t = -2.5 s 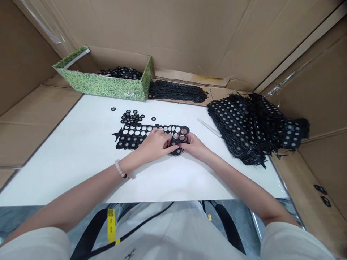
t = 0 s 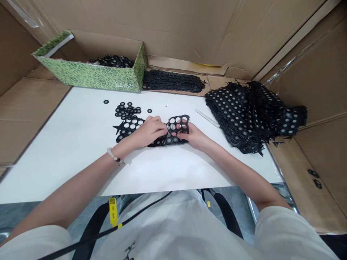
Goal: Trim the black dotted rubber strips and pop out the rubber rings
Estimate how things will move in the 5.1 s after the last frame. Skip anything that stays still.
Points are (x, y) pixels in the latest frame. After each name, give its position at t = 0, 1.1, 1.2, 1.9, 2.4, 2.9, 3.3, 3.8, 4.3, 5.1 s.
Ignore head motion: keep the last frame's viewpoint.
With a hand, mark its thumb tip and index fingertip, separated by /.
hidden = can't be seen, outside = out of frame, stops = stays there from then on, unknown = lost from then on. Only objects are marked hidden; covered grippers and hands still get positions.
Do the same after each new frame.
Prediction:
black perforated rubber strip: (157, 131) (161, 132) (159, 133) (164, 130) (163, 132) (165, 135) (162, 137) (169, 136) (164, 135) (167, 133)
left hand: (167, 130)/(161, 137) (164, 127)/(156, 135) (151, 114)/(146, 123) (172, 140)/(159, 140) (173, 140)/(161, 141) (166, 127)/(160, 136) (146, 110)/(143, 112) (167, 133)/(161, 139) (154, 116)/(144, 121) (143, 108)/(136, 117)
right hand: (176, 137)/(178, 127) (175, 136)/(178, 125) (178, 136)/(179, 124) (174, 139)/(182, 122) (174, 138)/(181, 120) (176, 142)/(172, 121) (176, 141)/(175, 120) (174, 140)/(173, 118) (180, 136)/(175, 118) (182, 133)/(178, 116)

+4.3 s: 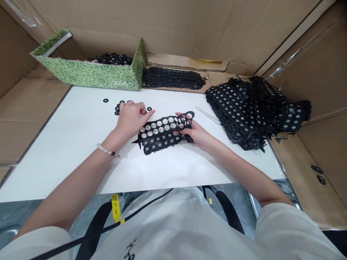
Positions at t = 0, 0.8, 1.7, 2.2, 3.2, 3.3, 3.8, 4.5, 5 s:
black perforated rubber strip: (164, 133) (167, 131) (170, 132) (172, 131) (170, 130) (170, 133) (170, 134) (175, 129) (176, 131)
left hand: (153, 114)/(144, 119) (142, 106)/(135, 115) (172, 144)/(160, 141) (172, 139)/(162, 142) (165, 122)/(158, 131) (149, 106)/(145, 117) (146, 107)/(146, 111) (174, 137)/(163, 138) (175, 139)/(165, 139)
right hand: (180, 133)/(175, 116) (182, 130)/(178, 113) (173, 139)/(172, 118) (174, 139)/(170, 117) (178, 136)/(170, 118) (180, 134)/(172, 117) (175, 134)/(174, 118) (173, 136)/(172, 116) (171, 137)/(171, 119)

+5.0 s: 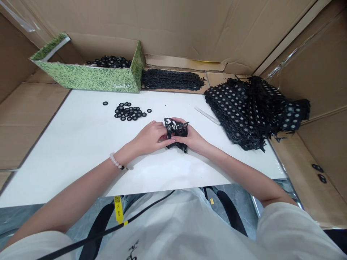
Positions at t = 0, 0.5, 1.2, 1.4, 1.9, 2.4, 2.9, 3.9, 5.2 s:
black perforated rubber strip: (176, 132) (175, 127) (178, 124) (176, 125) (176, 130) (176, 122) (177, 128) (182, 119) (176, 122)
left hand: (175, 141)/(165, 141) (164, 124)/(159, 135) (139, 107)/(143, 110) (150, 114)/(149, 114) (168, 129)/(161, 138) (144, 111)/(144, 112) (173, 137)/(166, 140) (139, 109)/(141, 106) (145, 109)/(147, 111)
right hand: (171, 139)/(170, 120) (174, 130)/(175, 116) (181, 127)/(180, 114) (179, 130)/(177, 115) (175, 133)/(173, 117) (180, 128)/(178, 114) (175, 133)/(175, 117) (185, 122)/(190, 112) (180, 126)/(183, 114)

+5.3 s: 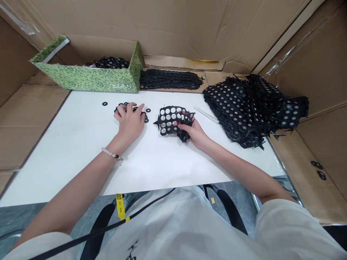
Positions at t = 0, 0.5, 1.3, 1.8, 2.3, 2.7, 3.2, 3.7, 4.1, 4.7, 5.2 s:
left hand: (144, 112)/(146, 109) (172, 134)/(163, 137) (145, 111)/(146, 111) (171, 132)/(162, 136) (168, 133)/(157, 136) (161, 118)/(154, 129) (149, 114)/(148, 113) (166, 132)/(160, 139) (131, 103)/(136, 114) (167, 131)/(157, 136) (171, 137)/(160, 139)
right hand: (178, 125)/(180, 113) (173, 129)/(176, 114) (174, 126)/(178, 116) (173, 132)/(173, 117) (171, 136)/(174, 118) (172, 133)/(173, 116) (174, 134)/(175, 117) (171, 139)/(171, 120) (173, 135)/(173, 117) (171, 135)/(174, 117) (170, 137)/(172, 117)

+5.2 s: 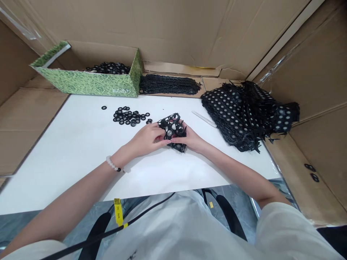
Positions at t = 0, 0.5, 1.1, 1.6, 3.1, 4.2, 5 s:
black perforated rubber strip: (173, 131) (171, 127) (172, 130) (171, 126) stops
left hand: (171, 141)/(160, 143) (134, 108)/(142, 113) (172, 142)/(162, 143) (156, 122)/(154, 132) (141, 113)/(141, 112) unknown
right hand: (170, 141)/(171, 122) (173, 138)/(176, 121) (170, 141)/(172, 119) (172, 137)/(174, 119) (172, 136)/(175, 118) (174, 134)/(178, 120) (171, 138)/(173, 122)

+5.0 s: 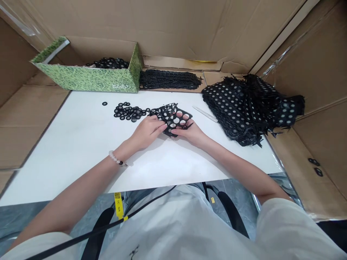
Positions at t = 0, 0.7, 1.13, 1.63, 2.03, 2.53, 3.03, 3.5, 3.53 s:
black perforated rubber strip: (172, 118) (171, 116) (169, 116) (167, 113) (167, 117) (167, 118) (167, 119) (171, 114) (171, 114)
left hand: (166, 126)/(160, 135) (168, 129)/(159, 133) (169, 127)/(161, 136) (136, 103)/(133, 114) (159, 121)/(150, 128) (172, 138)/(162, 143) (170, 136)/(163, 144) (129, 100)/(136, 106) (132, 102)/(137, 106)
right hand: (171, 132)/(173, 117) (169, 131)/(173, 118) (170, 131)/(172, 116) (176, 124)/(177, 115) (169, 132)/(173, 132) (166, 142)/(170, 141) (167, 141)/(170, 140) (189, 112)/(190, 114) (190, 112)/(190, 114)

